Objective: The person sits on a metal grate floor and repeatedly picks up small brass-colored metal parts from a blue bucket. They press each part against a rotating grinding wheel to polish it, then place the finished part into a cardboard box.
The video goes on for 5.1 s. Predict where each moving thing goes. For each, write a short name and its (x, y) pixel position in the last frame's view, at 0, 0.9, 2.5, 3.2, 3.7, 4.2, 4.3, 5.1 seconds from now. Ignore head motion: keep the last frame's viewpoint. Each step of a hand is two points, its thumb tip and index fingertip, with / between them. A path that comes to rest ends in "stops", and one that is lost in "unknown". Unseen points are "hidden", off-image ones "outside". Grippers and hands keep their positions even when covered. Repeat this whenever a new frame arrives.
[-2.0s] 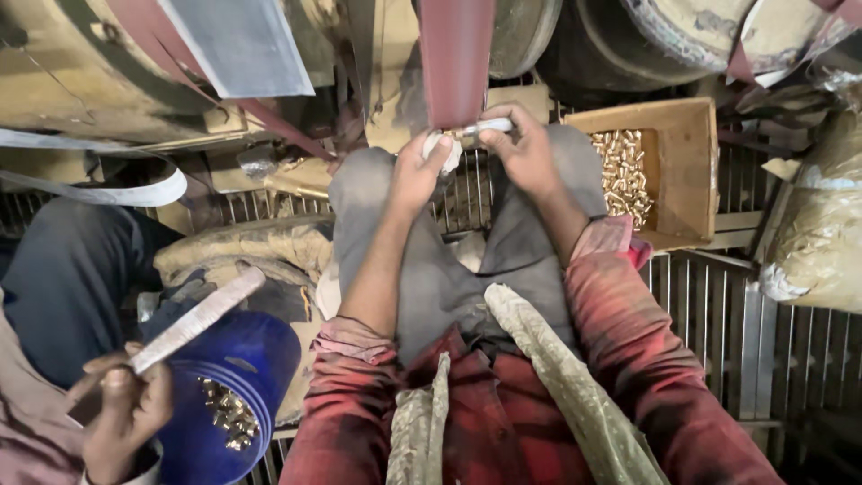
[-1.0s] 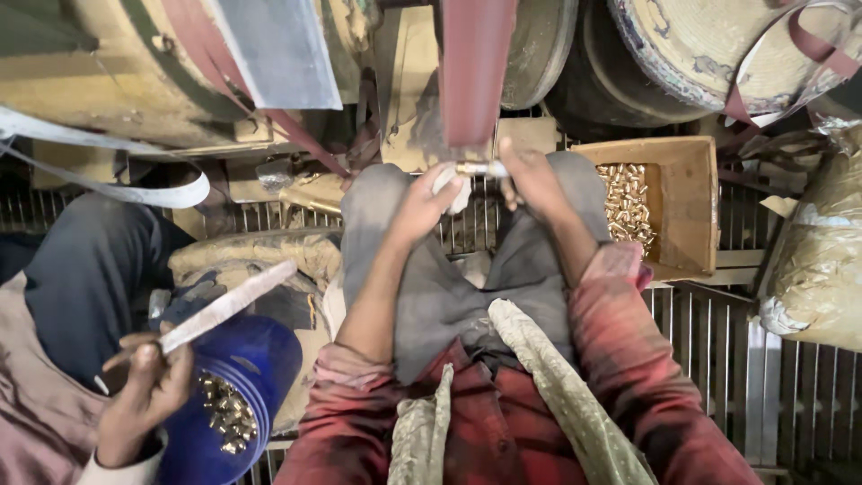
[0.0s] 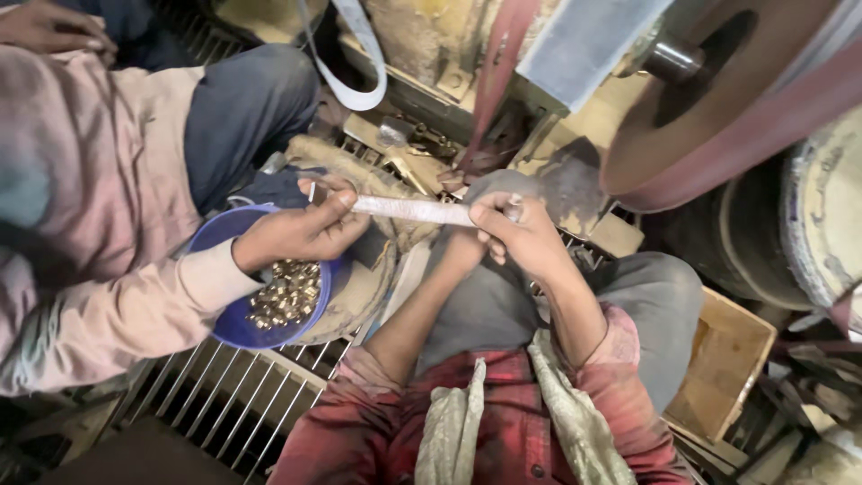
long flat metal blade: (401, 209) outside hidden hidden hidden hidden hidden hidden
small white cloth pad: (495, 234) (482, 228) (245, 281) (367, 263) (488, 256) (483, 267) (482, 269) (476, 285)
short silver holder rod: (513, 212) hidden hidden (721, 342) (713, 377) (653, 350) (640, 344) (523, 290)
small brass fitting: hidden (486, 208) hidden (384, 240) hidden hidden hidden hidden
left hand: (500, 217)/(513, 206) (474, 197)/(489, 198) (251, 259)/(250, 257) (374, 242)/(375, 229) (510, 263)/(511, 248) (272, 285)/(281, 274) (276, 290)/(270, 282) (481, 295)/(499, 272)
right hand: (474, 211)/(470, 216) (859, 355)/(855, 358) unknown

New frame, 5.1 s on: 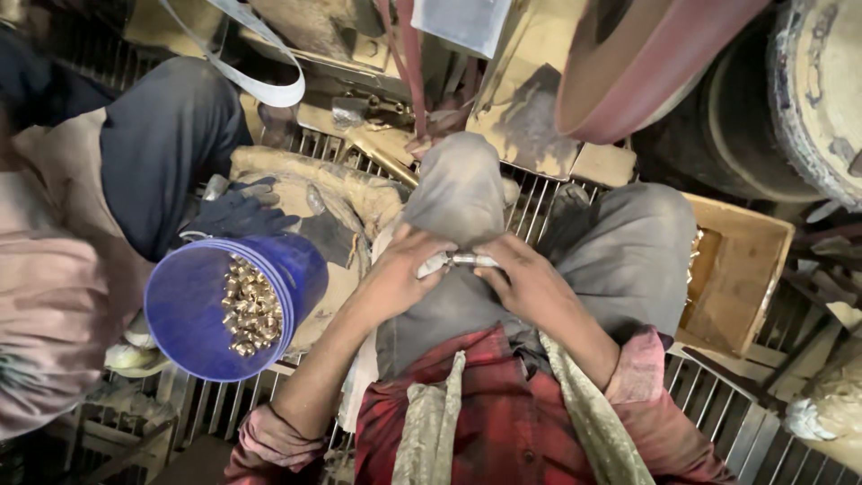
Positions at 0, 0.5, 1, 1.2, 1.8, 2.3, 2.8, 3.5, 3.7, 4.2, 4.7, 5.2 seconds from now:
small white cloth pad: (432, 264) (433, 248) (407, 224) (443, 192) (535, 182) (543, 169) (545, 164) (540, 173) (541, 168) stops
short silver holder rod: (480, 260) (472, 257) (591, 240) (591, 239) (593, 183) (601, 161) (604, 155) (596, 172) (597, 164) (604, 159) (595, 172) (601, 163)
small brass fitting: (451, 259) (456, 252) (569, 216) (563, 223) (556, 175) (566, 158) (567, 153) (563, 166) (564, 158) (562, 161) (560, 164) (564, 155)
left hand: (441, 273)/(453, 245) (444, 262)/(448, 231) (417, 229)/(409, 197) (450, 205)/(450, 176) (544, 177)/(546, 165) (556, 157)/(562, 152) (561, 150)/(566, 144) (553, 164)/(551, 154) (555, 159)/(555, 152) (561, 151)/(565, 146) (554, 169)/(551, 154) (557, 159)/(558, 154)
right hand: (475, 273)/(472, 250) (485, 256)/(473, 256) (594, 243)/(583, 229) (597, 244)/(582, 233) (584, 184)/(584, 172) (585, 156)/(587, 149) (587, 146)/(589, 140) (595, 165)/(588, 166) (599, 151)/(587, 164) (599, 138)/(587, 153) (587, 173)/(592, 160) (588, 166)/(598, 154)

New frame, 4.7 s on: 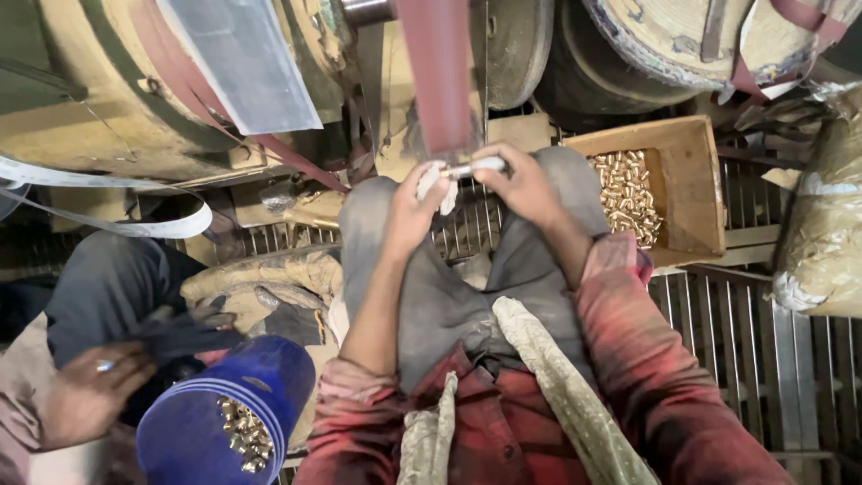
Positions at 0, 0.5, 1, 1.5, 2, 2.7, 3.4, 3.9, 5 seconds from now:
small white cloth pad: (439, 186) (443, 178) (444, 179) (445, 176) (443, 185) (446, 179) (445, 176) (397, 256) (205, 402)
short silver holder rod: (481, 166) (484, 154) (488, 150) (492, 142) (486, 160) (489, 151) (476, 154) hidden (562, 210)
small brass fitting: (448, 172) (452, 161) (452, 163) (453, 166) (453, 169) (452, 164) (450, 158) (592, 177) hidden
left hand: (444, 180)/(440, 165) (447, 167)/(450, 161) (449, 166)/(453, 158) (450, 160)/(454, 151) (448, 178)/(450, 167) (449, 165)/(452, 155) (451, 159)/(456, 156) (399, 259)/(389, 233) (189, 391)/(186, 389)
right hand: (474, 170)/(474, 156) (475, 161)/(479, 147) (473, 151)/(475, 146) (476, 131)/(476, 151) (479, 167)/(480, 155) (473, 151)/(475, 147) (477, 124)/(475, 154) (586, 195)/(585, 203) (546, 224)/(550, 206)

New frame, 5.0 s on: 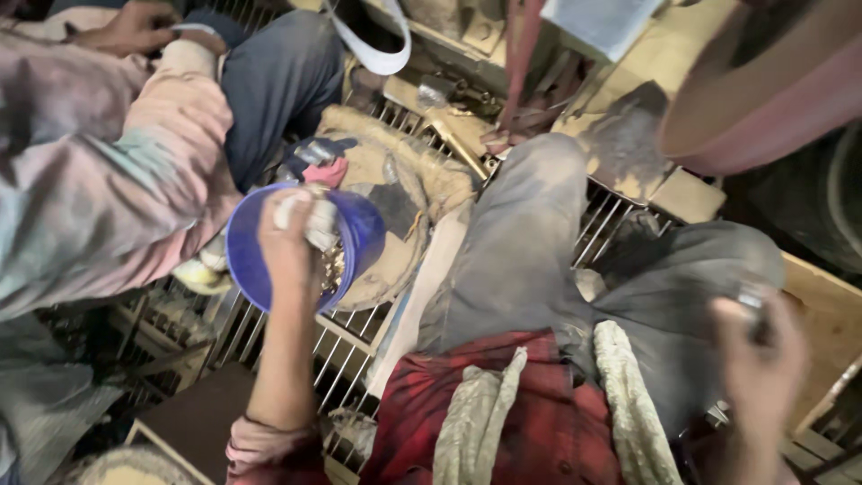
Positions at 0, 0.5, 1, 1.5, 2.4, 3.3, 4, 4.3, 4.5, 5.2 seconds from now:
small white cloth pad: (310, 218) (542, 253) (496, 186) (577, 203) (630, 190) (620, 195) (634, 188) stops
short silver holder rod: (750, 303) (594, 265) (658, 268) (672, 274) (691, 196) (679, 206) (696, 195) (698, 190) (687, 203) (694, 196)
small brass fitting: hidden (573, 240) (646, 244) (642, 249) (653, 185) (644, 195) (654, 184) stops
left hand: (306, 200)/(303, 196) (565, 248)/(560, 239) (516, 195)/(509, 174) (583, 219)/(587, 193) (646, 180)/(649, 184) (639, 189)/(637, 182) (648, 178)/(651, 182) (652, 175)/(655, 175) (642, 188)/(644, 178) (648, 178)/(656, 177)
right hand: (722, 303)/(737, 291) (584, 272)/(590, 253) (658, 276)/(640, 261) (655, 280)/(660, 259) (677, 190)/(683, 180) (675, 210)/(679, 198) (685, 181)/(681, 181) (687, 180)/(688, 175) (675, 203)/(690, 190) (680, 190)/(687, 183)

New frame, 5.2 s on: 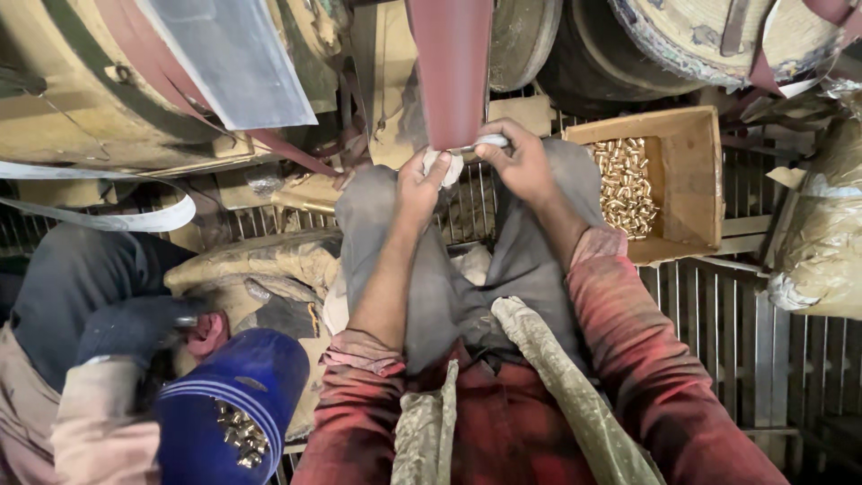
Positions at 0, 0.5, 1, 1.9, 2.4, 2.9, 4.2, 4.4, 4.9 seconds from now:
small white cloth pad: (444, 166) (445, 166) (445, 177) (447, 167) (441, 183) (255, 325) (380, 309) (390, 308) (345, 277)
short silver holder rod: (489, 141) (491, 138) (488, 154) (494, 139) (474, 172) hidden (412, 295) (413, 295) (470, 249)
small brass fitting: (455, 150) (454, 154) (453, 159) (454, 165) (454, 169) hidden hidden hidden hidden
small brass fitting: hidden hidden hidden hidden hidden hidden (392, 300) (401, 303) (441, 240)
left hand: (447, 151)/(455, 144) (449, 149)/(456, 141) (448, 169)/(450, 157) (449, 150)/(455, 139) (453, 172)/(455, 156) (271, 316)/(261, 303) (398, 313)/(386, 285) (397, 313)/(394, 291) (364, 280)/(330, 255)
right hand: (475, 145)/(478, 134) (481, 123)/(476, 137) (481, 164)/(483, 146) (480, 128)/(476, 136) (475, 156)/(473, 170) (662, 176)/(663, 186) (419, 306)/(405, 282) (415, 305)/(410, 285) (467, 259)/(453, 252)

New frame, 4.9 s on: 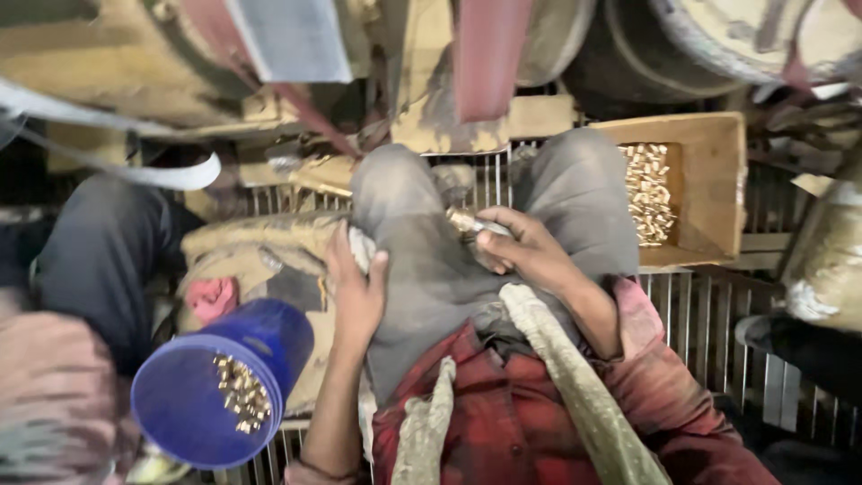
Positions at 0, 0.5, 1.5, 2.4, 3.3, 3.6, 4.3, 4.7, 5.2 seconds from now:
small white cloth pad: (361, 248) (457, 216) (465, 147) (463, 157) (464, 149) (464, 155) (466, 152) (467, 151) (465, 160)
short silver holder rod: (488, 229) (506, 228) (516, 121) (511, 136) (512, 126) (513, 136) (518, 126) (517, 126) (513, 138)
small brass fitting: (459, 218) (476, 218) hidden (479, 141) (479, 132) (479, 138) hidden hidden (480, 144)
left hand: (380, 253)/(348, 225) (474, 232)/(471, 204) (473, 133)/(479, 125) (470, 147)/(474, 140) (472, 137)/(478, 130) (469, 145)/(476, 133) (472, 137)/(477, 128) (474, 133)/(480, 125) (472, 152)/(473, 141)
right hand: (484, 238)/(470, 232) (502, 215)/(491, 233) (496, 114)/(495, 118) (507, 138)/(507, 125) (499, 131)/(502, 114) (506, 144)/(510, 127) (499, 120)/(500, 116) (507, 107)/(501, 121) (502, 146)/(505, 129)

